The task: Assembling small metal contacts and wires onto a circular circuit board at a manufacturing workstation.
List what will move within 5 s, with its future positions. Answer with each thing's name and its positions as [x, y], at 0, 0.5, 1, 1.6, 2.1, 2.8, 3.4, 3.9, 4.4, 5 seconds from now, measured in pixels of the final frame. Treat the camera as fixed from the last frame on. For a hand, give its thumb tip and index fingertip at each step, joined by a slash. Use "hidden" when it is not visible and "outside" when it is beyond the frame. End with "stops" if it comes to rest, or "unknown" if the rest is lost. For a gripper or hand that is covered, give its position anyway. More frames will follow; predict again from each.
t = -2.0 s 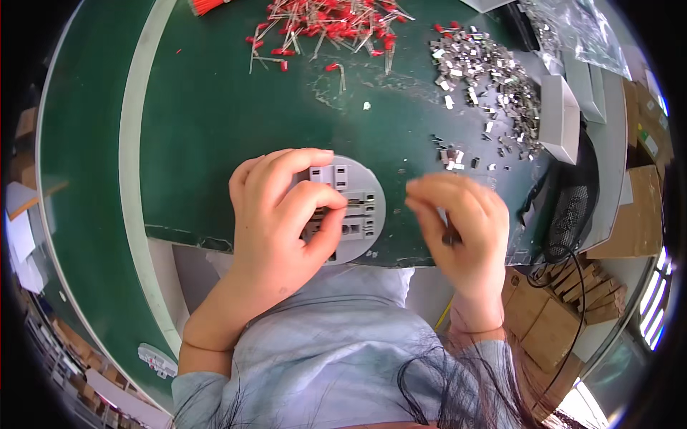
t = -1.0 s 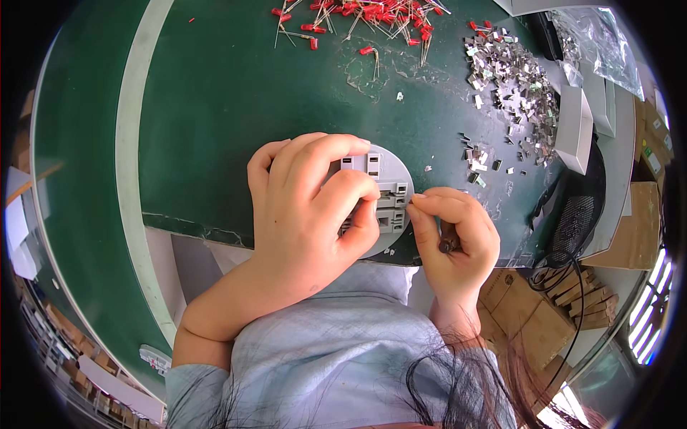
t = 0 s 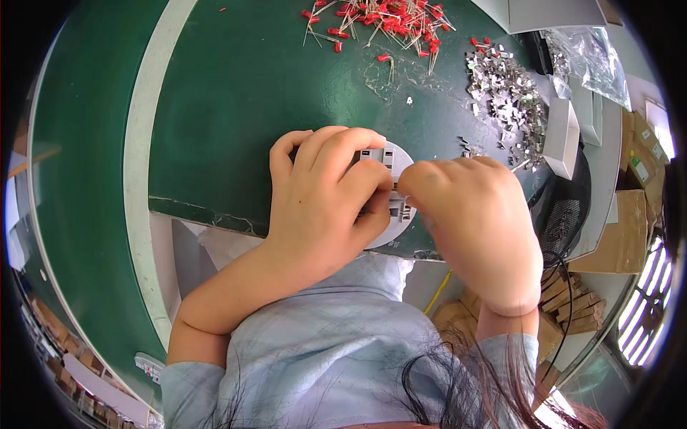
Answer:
round gray plastic socket board: [365, 194] [366, 189] [366, 192] [370, 195] [367, 195] [367, 194] [89, 226] [109, 314] stops
round gray plastic socket board: hidden hidden [124, 1] [124, 1] [124, 1] [124, 1] [124, 1] [93, 39] [349, 170] [349, 170]
small brown-handled screwdriver: [478, 193] [454, 203] [475, 227] [463, 216] [470, 211] [457, 217] [503, 227] [482, 231] [481, 246] [416, 225]
red LED with wire leads: [386, 59] [386, 59] [386, 59] [386, 59] [386, 59] [386, 59] [386, 59] [386, 59] [387, 71] [388, 91]
small metal contact: hidden hidden hidden hidden hidden hidden hidden [454, 190] [459, 207] hidden
left hand: [374, 192]/[377, 183] [367, 183]/[379, 181] [371, 186]/[378, 185] [367, 197]/[376, 188] [364, 255]/[388, 193] [364, 250]/[388, 194] [112, 221]/[55, 199] [120, 50]/[77, 30] [365, 123]/[390, 73] [374, 110]/[378, 89]
right hand: [420, 204]/[426, 199] [421, 191]/[421, 185] [423, 217]/[419, 193] [564, 282]/[481, 258] [572, 290]/[507, 242] [547, 267]/[485, 234] [486, 199]/[490, 196] [459, 201]/[463, 193] [458, 218]/[467, 211] [394, 190]/[394, 177]

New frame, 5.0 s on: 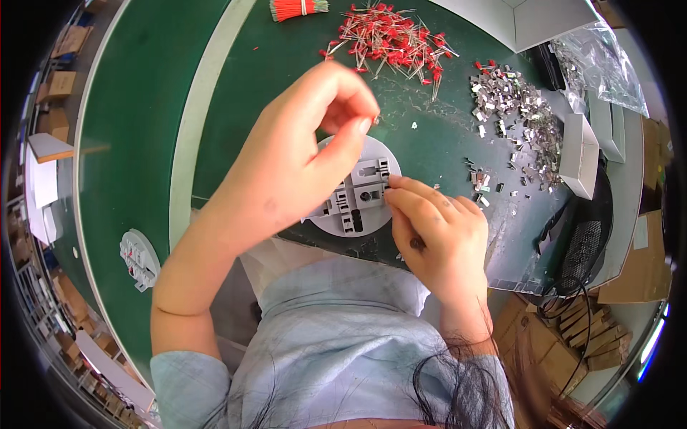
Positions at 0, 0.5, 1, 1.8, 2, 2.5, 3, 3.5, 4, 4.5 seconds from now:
round gray plastic socket board: [352, 187] [348, 199] [351, 200] stops
small brown-handled screwdriver: [419, 242] [430, 275] [442, 271] [427, 250] [429, 247] [428, 252] [432, 256] [442, 257] [445, 248] [446, 239]
red LED with wire leads: [375, 119] [369, 188] hidden hidden hidden hidden hidden hidden hidden hidden
red LED with wire leads: hidden [348, 78] [348, 78] [348, 78] [348, 78] [359, 131] [370, 186] [372, 191] stops
small metal contact: hidden hidden hidden hidden hidden hidden hidden [411, 223] [408, 211] [405, 207]
left hand: [369, 136]/[370, 118] [353, 191]/[353, 186] [360, 195]/[363, 189] outside [335, 49]/[328, 45] [347, 89]/[369, 85] [348, 189]/[356, 186] [345, 194]/[354, 192] [351, 198]/[357, 193] [350, 200]/[358, 193]
right hand: [402, 210]/[397, 197] [408, 246]/[407, 236] [418, 241]/[416, 228] [409, 230]/[404, 218] [411, 230]/[405, 218] [413, 234]/[406, 224] [409, 229]/[406, 221] [415, 226]/[417, 219] [414, 218]/[418, 209] [410, 215]/[414, 203]

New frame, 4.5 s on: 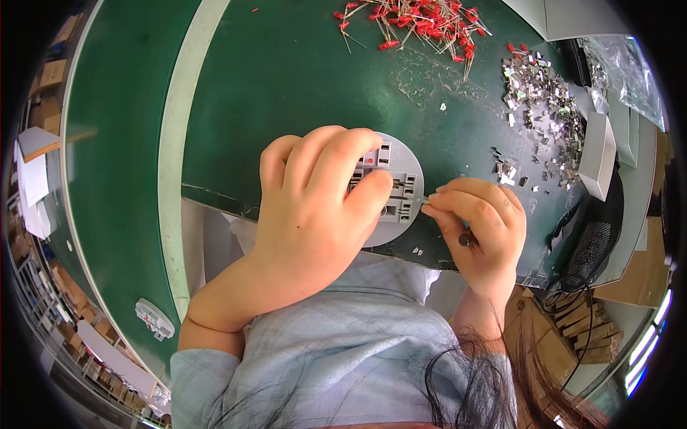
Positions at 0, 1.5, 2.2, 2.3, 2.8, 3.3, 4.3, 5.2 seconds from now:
small brown-handled screwdriver: [468, 238] [441, 222] [527, 234] [521, 195] [477, 239] [474, 239] [469, 238] [482, 212]
red LED with wire leads: [395, 183] [398, 182] [403, 182] [403, 182] [406, 182] [410, 188] [413, 186] [418, 184]
small metal contact: [425, 199] [411, 183] hidden hidden hidden hidden hidden hidden
left hand: [363, 189]/[375, 183] [366, 189]/[377, 183] [366, 174]/[378, 172] [365, 173]/[375, 171] [379, 182]/[385, 177] [379, 186]/[389, 182] [380, 188]/[390, 184] [385, 191]/[393, 186]
right hand: [429, 208]/[437, 197] [425, 198]/[416, 171] [506, 202]/[507, 185] [507, 172]/[509, 158] [443, 203]/[446, 198] unknown

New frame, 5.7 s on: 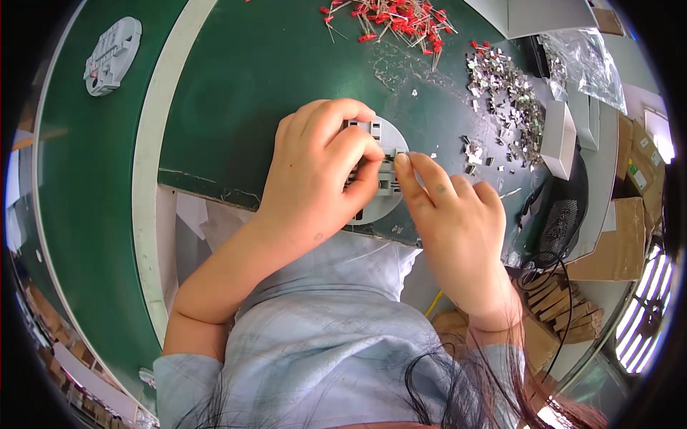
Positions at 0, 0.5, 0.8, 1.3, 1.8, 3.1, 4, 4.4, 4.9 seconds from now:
round gray plastic socket board: [357, 171] [358, 169] [360, 169] [361, 169] [98, 228] [117, 298] stops
round gray plastic socket board: [113, 56] [113, 56] [113, 56] [113, 56] [113, 56] [113, 56] [113, 56] [346, 175] [348, 178]
small brown-handled screwdriver: [472, 210] [453, 191] [435, 185] [442, 147] [502, 218] [492, 177] [457, 188] [434, 233] [452, 223]
red LED with wire leads: hidden hidden hidden hidden hidden [333, 21] [405, 64] [383, 168] [384, 167]
small metal contact: hidden hidden hidden hidden hidden hidden hidden [405, 196] [417, 185]
left hand: [363, 164]/[367, 159] [361, 161]/[369, 157] [366, 192]/[377, 162] [355, 229]/[381, 160] [133, 231]/[83, 209] [319, 67]/[325, 20] [388, 65]/[399, 49] [353, 167]/[363, 161] [358, 172]/[367, 165]
right hand: [416, 193]/[410, 171] [571, 252]/[479, 237] [517, 289]/[444, 211] [544, 198]/[461, 165] [580, 244]/[522, 239] [465, 147]/[473, 138] [445, 153]/[454, 143] [404, 205]/[412, 190] [419, 191]/[427, 177]

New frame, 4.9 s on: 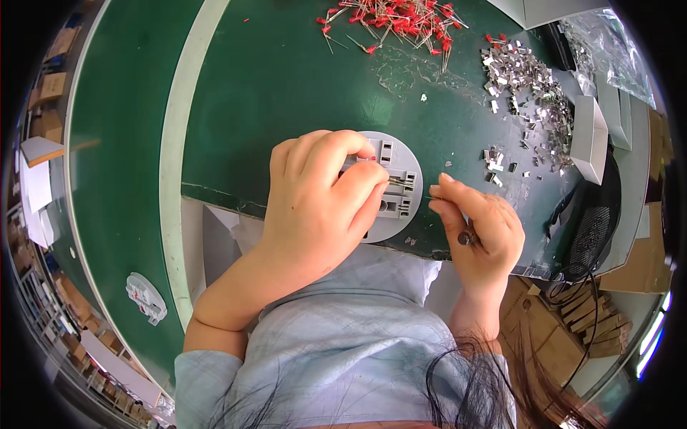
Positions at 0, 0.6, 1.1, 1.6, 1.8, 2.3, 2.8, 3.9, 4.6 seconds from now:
round gray plastic socket board: [368, 187] [370, 194] [375, 193] [382, 190] [382, 188] [376, 176] [366, 177] [387, 198] [390, 198]
small brown-handled screwdriver: [468, 237] [470, 228] [459, 212] [456, 214] [452, 214] [474, 226] [505, 175] [468, 223] [464, 225]
red LED with wire leads: [394, 180] [392, 178] [395, 171] [398, 167] [398, 167] [397, 170] [394, 174] [405, 176] [405, 176]
small metal contact: [433, 196] [433, 188] [426, 181] [424, 178] [420, 171] [409, 168] hidden hidden hidden
right hand: [436, 202]/[441, 189] [436, 192]/[442, 182] [437, 188]/[436, 176] [447, 191]/[431, 170] [440, 185]/[427, 169] [433, 212]/[416, 179] [490, 159]/[492, 147] [427, 197]/[440, 191] [424, 200]/[436, 193]

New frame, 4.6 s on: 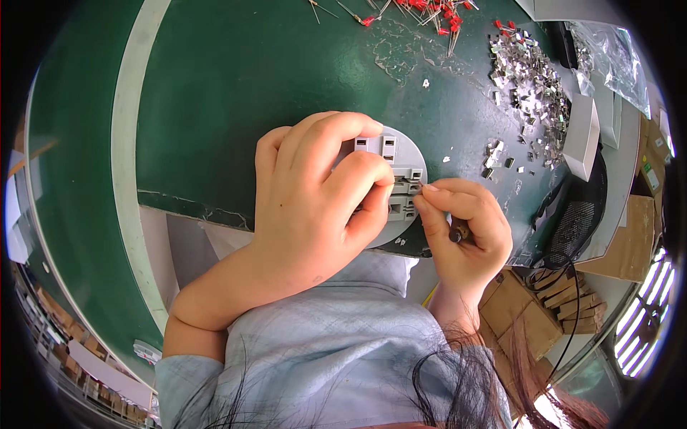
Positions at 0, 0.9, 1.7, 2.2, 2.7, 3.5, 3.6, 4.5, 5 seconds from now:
round gray plastic socket board: [368, 187] [366, 188] [364, 193] [367, 189] [370, 185] [368, 186] [369, 189] [86, 293] [86, 293]
round gray plastic socket board: hidden hidden [86, 70] [86, 70] [86, 70] [86, 70] [86, 70] [86, 70] [316, 150]
small brown-handled screwdriver: [459, 231] [473, 211] [478, 245] [477, 226] [462, 222] [473, 192] [471, 199] [509, 198] [513, 201]
left hand: [363, 183]/[374, 181] [370, 184]/[381, 179] [370, 170]/[377, 167] [371, 179]/[379, 174] [373, 206]/[387, 178] [361, 243]/[389, 180] [361, 242]/[389, 180] [92, 98]/[53, 88] [297, 192]/[368, 102]
right hand: [414, 200]/[430, 196] [430, 199]/[430, 189] [448, 236]/[451, 217] [561, 352]/[495, 274] [539, 351]/[477, 270] [581, 227]/[485, 194] [546, 198]/[484, 189] [503, 175]/[499, 165] [506, 154]/[507, 142]

